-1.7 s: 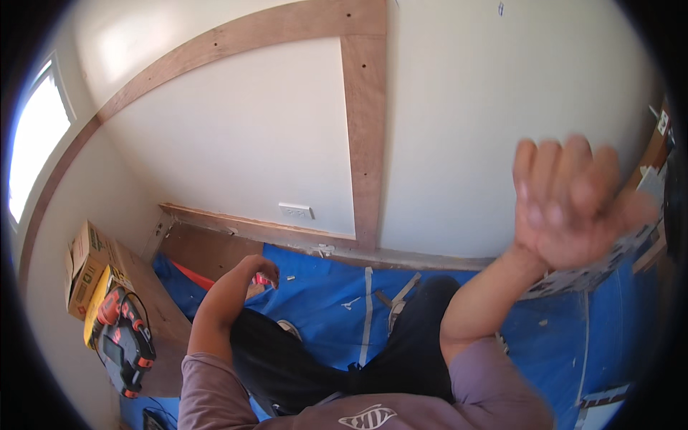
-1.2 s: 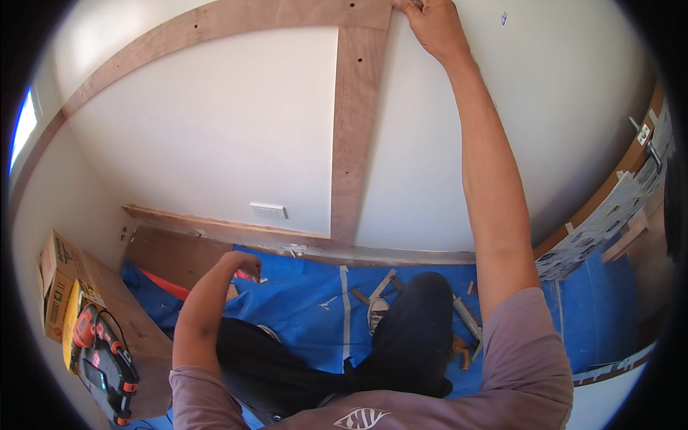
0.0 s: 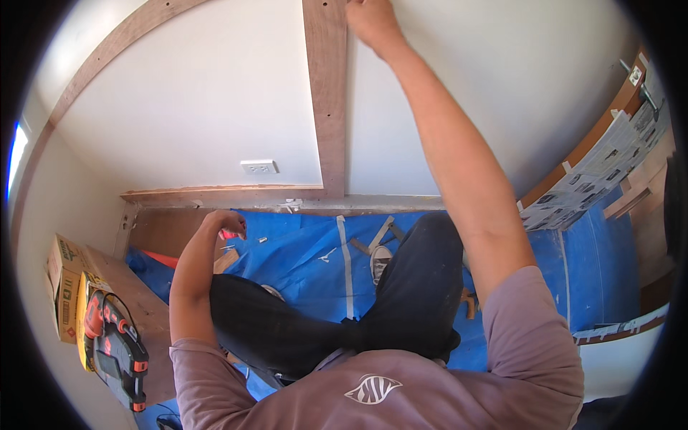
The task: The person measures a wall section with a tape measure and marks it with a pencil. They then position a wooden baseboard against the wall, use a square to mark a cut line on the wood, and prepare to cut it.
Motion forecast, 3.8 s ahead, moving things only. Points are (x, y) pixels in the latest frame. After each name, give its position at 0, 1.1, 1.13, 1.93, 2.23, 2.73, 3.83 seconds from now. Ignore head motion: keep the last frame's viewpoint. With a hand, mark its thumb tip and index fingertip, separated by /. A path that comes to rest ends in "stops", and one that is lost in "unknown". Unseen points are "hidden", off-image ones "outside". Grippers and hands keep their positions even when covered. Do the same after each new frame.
right hand: outside (335, 136)/(339, 129) (336, 141)/(341, 135) (374, 153)/(378, 146) stops

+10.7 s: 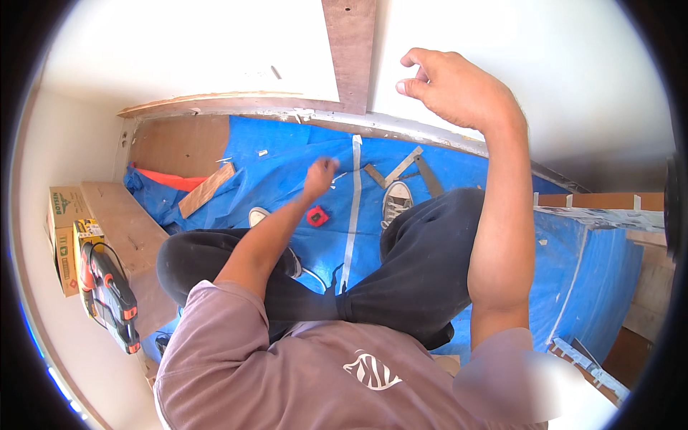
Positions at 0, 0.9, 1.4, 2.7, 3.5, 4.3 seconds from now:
dark pencil: (340, 175) (338, 121) (337, 122) (347, 125) (336, 117) (342, 121)
left hand: (337, 162)/(332, 164) (332, 113)/(337, 115) (332, 113)/(336, 115) (342, 118)/(340, 116) stops
right hand: (406, 81)/(413, 64) (407, 93)/(424, 82) (409, 96)/(428, 84) (402, 99)/(407, 79) (396, 100)/(403, 78) (391, 100)/(399, 79)

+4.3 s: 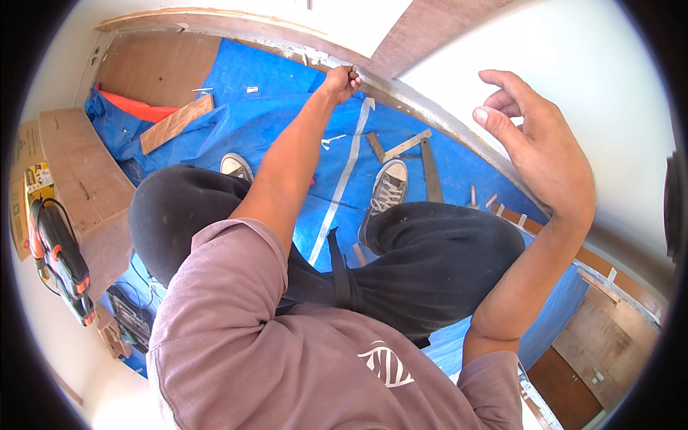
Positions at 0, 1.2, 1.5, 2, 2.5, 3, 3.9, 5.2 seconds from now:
dark pencil: (353, 74) (353, 74) (352, 74) (349, 72) (344, 72) (357, 151) hidden hidden
left hand: (349, 66)/(355, 70) (349, 62)/(356, 72) (346, 66)/(351, 71) (351, 66)/(352, 70) (337, 65)/(343, 69) (350, 146)/(350, 145) (323, 164)/(333, 156) (323, 163)/(332, 154)
right hand: (483, 109)/(488, 82) (481, 109)/(488, 83) (482, 109)/(488, 83) (481, 111)/(485, 82) (501, 117)/(508, 126) (517, 131)/(517, 126) (467, 98)/(478, 73) (491, 108)/(495, 91)

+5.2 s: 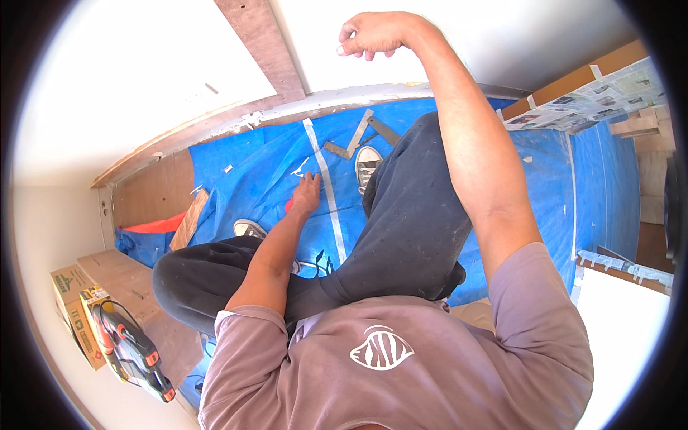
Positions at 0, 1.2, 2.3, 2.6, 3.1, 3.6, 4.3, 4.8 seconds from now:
short wooden board: (189, 220) (189, 226) (277, 117) (285, 111) (253, 97) (210, 104) (241, 100) (258, 102)
left hand: (313, 191)/(316, 180) (209, 214)/(198, 198) (268, 110)/(229, 97) (282, 117)/(257, 101) (255, 77)/(215, 79) (222, 68)/(184, 76) (268, 103)/(235, 95) (273, 125)/(251, 91)
right hand: (340, 54)/(347, 41) (306, 65)/(311, 46) (364, 60)/(373, 47) (366, 55)/(375, 46) (358, 72)/(366, 53) (351, 120)/(353, 107) (369, 140)/(367, 137) (292, 88)/(299, 101)

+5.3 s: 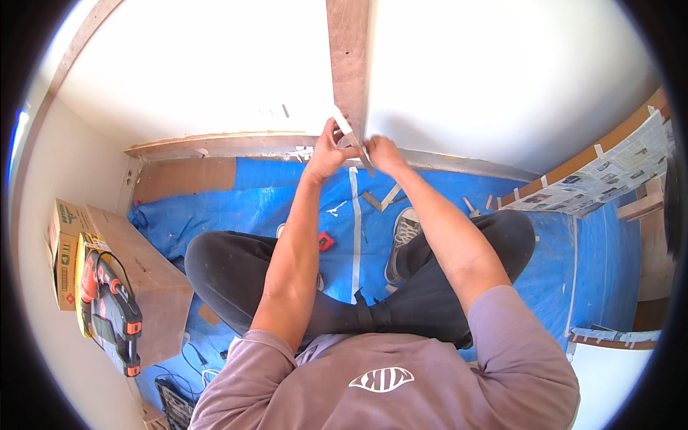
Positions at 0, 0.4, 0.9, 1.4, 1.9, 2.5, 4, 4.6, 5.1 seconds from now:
short wooden board: (353, 138) (356, 149) (334, 157) (314, 160) (342, 174) (354, 134) (337, 138) (335, 132) (340, 134)
dark pencil: (363, 235) (363, 235) (363, 235) (363, 235) (363, 235) (363, 235) (363, 235) (363, 235) (376, 167)
left hand: (359, 155)/(347, 116) (328, 132)/(325, 116) (297, 141)/(300, 137) (281, 145)/(288, 138) (311, 155)/(313, 152) (354, 147)/(331, 124) (349, 135)/(313, 123) (349, 136)/(318, 131) (355, 135)/(325, 133)
right hand: (369, 142)/(371, 151) (389, 161)/(387, 177) (389, 156)/(384, 158) (375, 165)/(373, 172) (381, 172)/(381, 176) (362, 118)/(361, 126) (391, 199)/(398, 197) (397, 199)/(393, 195) (371, 170)/(373, 170)

